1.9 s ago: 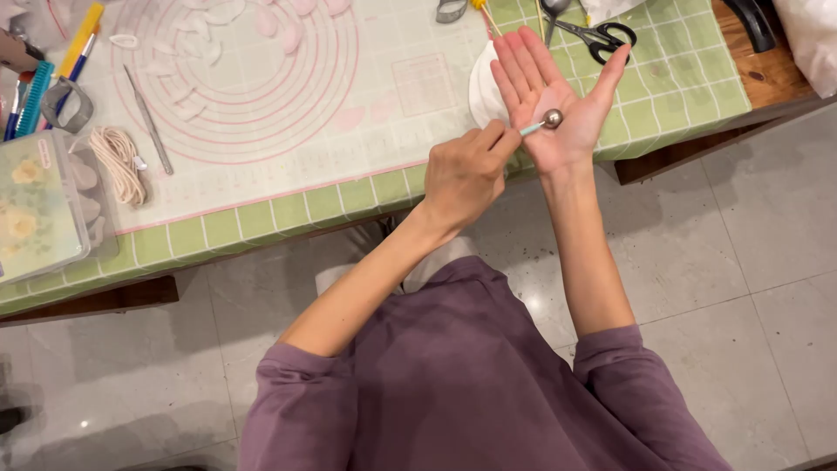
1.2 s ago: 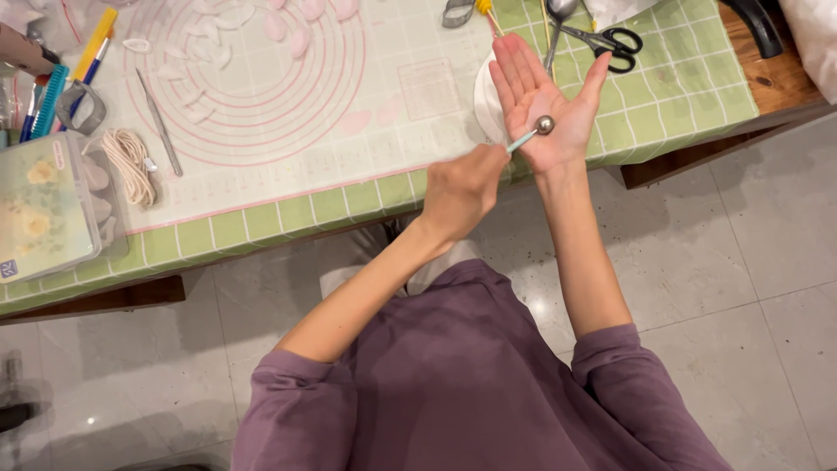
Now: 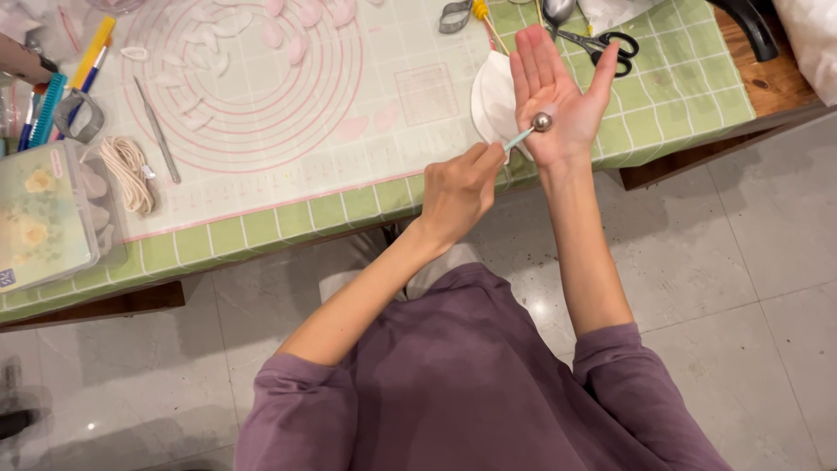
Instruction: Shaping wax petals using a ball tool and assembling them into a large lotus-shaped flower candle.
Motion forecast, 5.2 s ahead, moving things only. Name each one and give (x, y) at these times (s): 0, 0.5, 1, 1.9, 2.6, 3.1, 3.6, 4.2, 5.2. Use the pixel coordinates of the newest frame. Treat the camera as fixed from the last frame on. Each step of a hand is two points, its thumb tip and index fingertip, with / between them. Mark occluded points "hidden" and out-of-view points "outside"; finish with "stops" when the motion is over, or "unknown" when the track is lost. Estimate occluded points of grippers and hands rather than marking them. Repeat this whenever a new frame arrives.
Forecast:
ball tool with teal handle: (500, 152) (501, 147) (498, 116) (432, 115) (373, 125) (258, 145) stops
pink wax petal: (545, 114) (551, 112) (545, 91) (479, 77) (416, 88) (379, 105) (375, 144) (409, 117) (401, 120)
left hand: (498, 161)/(498, 158) (502, 155)/(495, 155) (496, 119)/(489, 125) (450, 113)/(436, 116) (387, 124)/(392, 132) (281, 136)/(265, 130) (385, 126)/(380, 123) (393, 111)/(399, 94) (398, 116)/(400, 105)
right hand: (624, 45)/(534, 26) (634, 38)/(543, 12) (632, 32)/(540, 6) (506, 71)/(487, 53) (430, 88)/(418, 82) (390, 101)/(385, 109) (393, 137)/(379, 136) (426, 114)/(414, 118) (416, 115)/(408, 118)

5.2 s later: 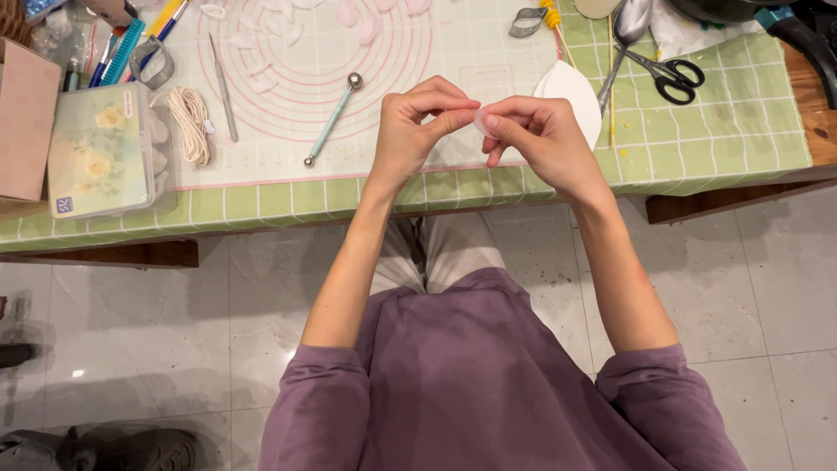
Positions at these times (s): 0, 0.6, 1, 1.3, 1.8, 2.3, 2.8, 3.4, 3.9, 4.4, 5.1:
pink wax petal: (483, 122) (481, 120) (478, 122) (490, 94) (483, 107) (415, 72) (412, 47) (415, 32) stops
pink wax petal: (412, 122) (412, 122) (412, 122) (412, 122) (412, 122) (412, 122) (412, 122) (422, 118) (429, 114) (486, 118) (569, 129)
white petal mold, top half: (574, 102) (574, 102) (574, 102) (574, 102) (574, 102) (574, 102) (574, 102) (574, 102) (574, 102) (616, 98) (598, 96)
left hand: (470, 117)/(475, 107) (469, 112)/(473, 105) (465, 113)/(467, 106) (478, 111)/(479, 100) (478, 112)/(472, 109) (410, 71)/(403, 76) (400, 42)/(386, 35) (421, 111)/(430, 115) (413, 117)/(423, 113) (489, 92)/(485, 83) (556, 131)/(562, 117)
right hand: (490, 120)/(478, 121) (491, 117)/(479, 113) (491, 127)/(478, 125) (499, 107)/(491, 95) (495, 111)/(489, 109) (496, 113)/(492, 98) (550, 109)/(547, 105) (583, 100)/(572, 99) (573, 202)/(596, 144) (651, 96)/(637, 89) (608, 118)/(612, 104)

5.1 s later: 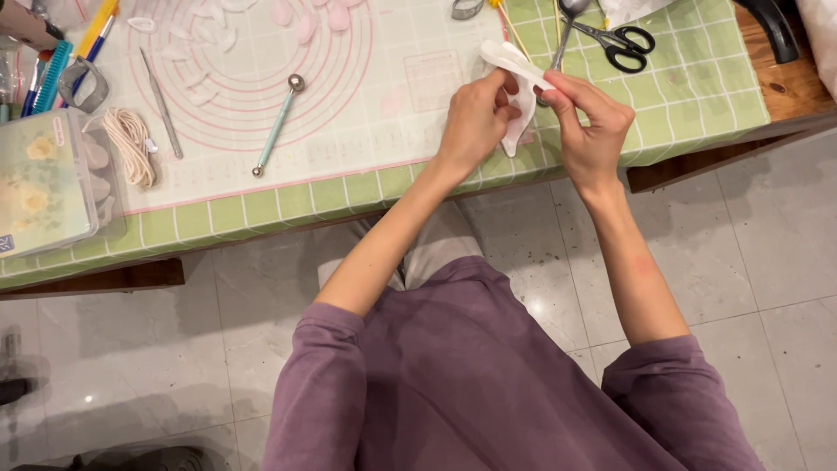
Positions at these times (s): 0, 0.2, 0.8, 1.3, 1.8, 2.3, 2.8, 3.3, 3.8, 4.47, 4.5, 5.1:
white petal mold, top half: (515, 64) (513, 64) (512, 67) (512, 72) (515, 87) (515, 87) (516, 87) (516, 87) (510, 92) (508, 89) (509, 88) (505, 82)
white petal mold, bottom half: (518, 113) (518, 113) (518, 113) (518, 113) (518, 113) (518, 113) (518, 113) hidden hidden (511, 138) (512, 135) (514, 129)
left hand: (506, 107)/(510, 91) (498, 106)/(508, 93) (508, 116)/(504, 107) (504, 133)/(507, 107) (492, 76)/(485, 80) (492, 90)/(484, 97) (493, 97)/(482, 100) (489, 101)/(481, 95) (504, 153)/(506, 144) (511, 165)/(509, 134) (513, 170)/(512, 130) (503, 125)/(509, 115)
right hand: (548, 87)/(550, 72) (547, 86)/(548, 69) (547, 87)/(547, 72) (544, 97)/(547, 81) (520, 143)/(524, 123) (516, 151)/(518, 132) (516, 154)/(519, 137) (511, 161)/(521, 135) (531, 154)/(525, 144) (525, 145)/(530, 130) (526, 144)/(531, 128) (517, 142)/(523, 114)

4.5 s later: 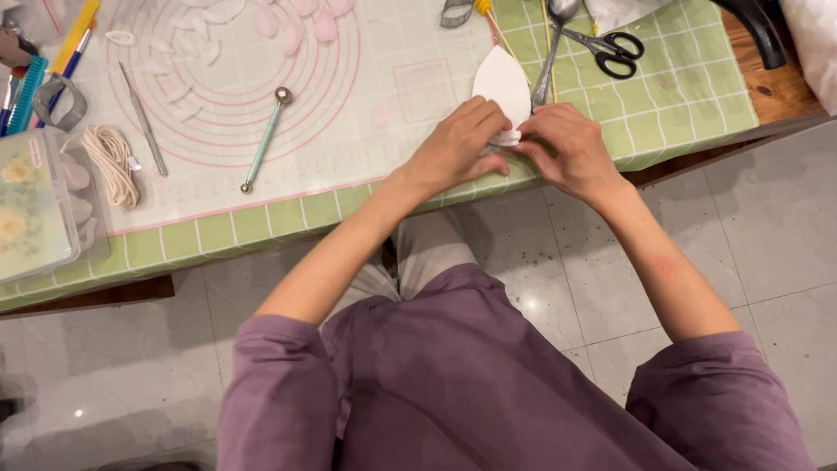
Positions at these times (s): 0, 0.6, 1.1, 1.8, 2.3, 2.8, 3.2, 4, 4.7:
white petal mold, bottom half: (506, 139) (505, 128) (502, 123) stops
left hand: (507, 174)/(505, 134) (496, 127)/(502, 117) (503, 151)/(499, 114) (504, 143)/(497, 113) (487, 123)/(492, 115) stops
right hand: (520, 146)/(525, 131) (511, 145)/(516, 117) (525, 125)/(524, 115) (528, 124)/(524, 113) (529, 124)/(523, 117) (527, 116)/(524, 113) (519, 122)/(524, 109) (518, 119)/(525, 109) (523, 111)/(524, 100)

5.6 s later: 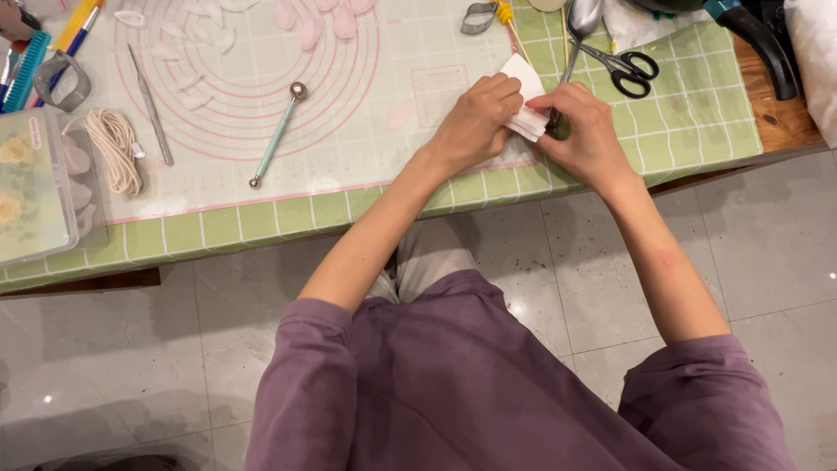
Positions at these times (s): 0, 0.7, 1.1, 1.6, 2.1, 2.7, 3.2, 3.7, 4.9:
white petal mold, top half: (526, 94) (529, 91) (525, 92) (530, 87) (530, 88) (531, 94) (528, 73) (546, 91) (529, 78)
white petal mold, bottom half: (524, 131) (525, 123) (525, 132) (533, 124) (537, 115) (529, 127) hidden hidden (528, 127)
left hand: (508, 123)/(511, 116) (501, 120)/(512, 112) (521, 150)/(522, 112) (519, 121)/(522, 108) (511, 114)/(523, 100) (535, 147)/(515, 98) (554, 116)/(544, 96) (554, 96)/(540, 86) (514, 132)/(519, 106)
right hand: (538, 134)/(536, 107) (526, 123)/(531, 109) (540, 124)/(530, 110) (537, 124)/(533, 108) (528, 123)/(531, 109) (521, 127)/(517, 112) (539, 116)/(541, 115) (531, 117)/(534, 111) (534, 125)/(506, 133)

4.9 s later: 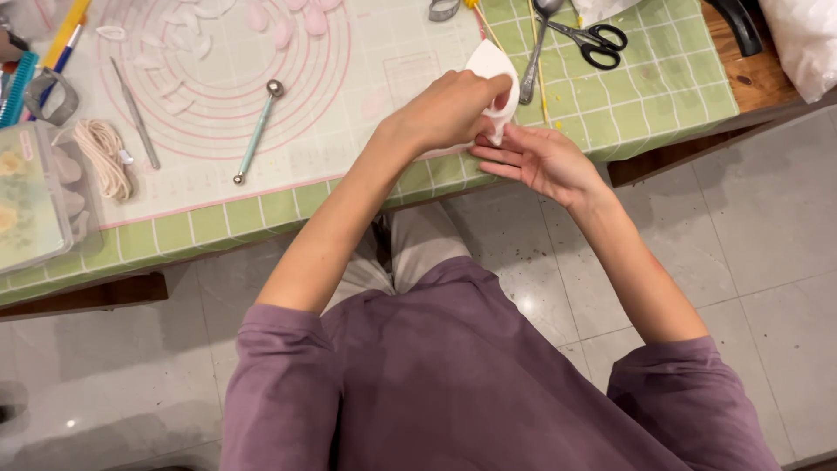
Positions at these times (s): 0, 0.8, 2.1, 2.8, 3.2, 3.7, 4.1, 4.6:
ball tool with teal handle: (258, 132) (258, 132) (272, 140) (464, 164) (461, 151) (450, 155) (451, 146) (463, 164)
pink wax petal: (497, 132) (517, 128) (504, 125) (502, 147) (497, 142) (498, 139) (496, 134) (498, 127)
white petal mold, top half: (494, 79) (505, 94) stops
left hand: (493, 131)/(495, 106) (516, 115)/(512, 107) (282, 144)/(265, 140) (470, 164)/(451, 167) (462, 153)/(445, 169) (454, 155)/(437, 161) (450, 143)/(436, 161) (464, 166)/(453, 173)
right hand: (512, 123)/(487, 132) (526, 129)/(504, 146) (529, 87)/(497, 63) (549, 96)/(492, 96) (547, 92)/(487, 96) (545, 88)/(483, 80) (539, 85)/(477, 82) (557, 83)/(481, 71)

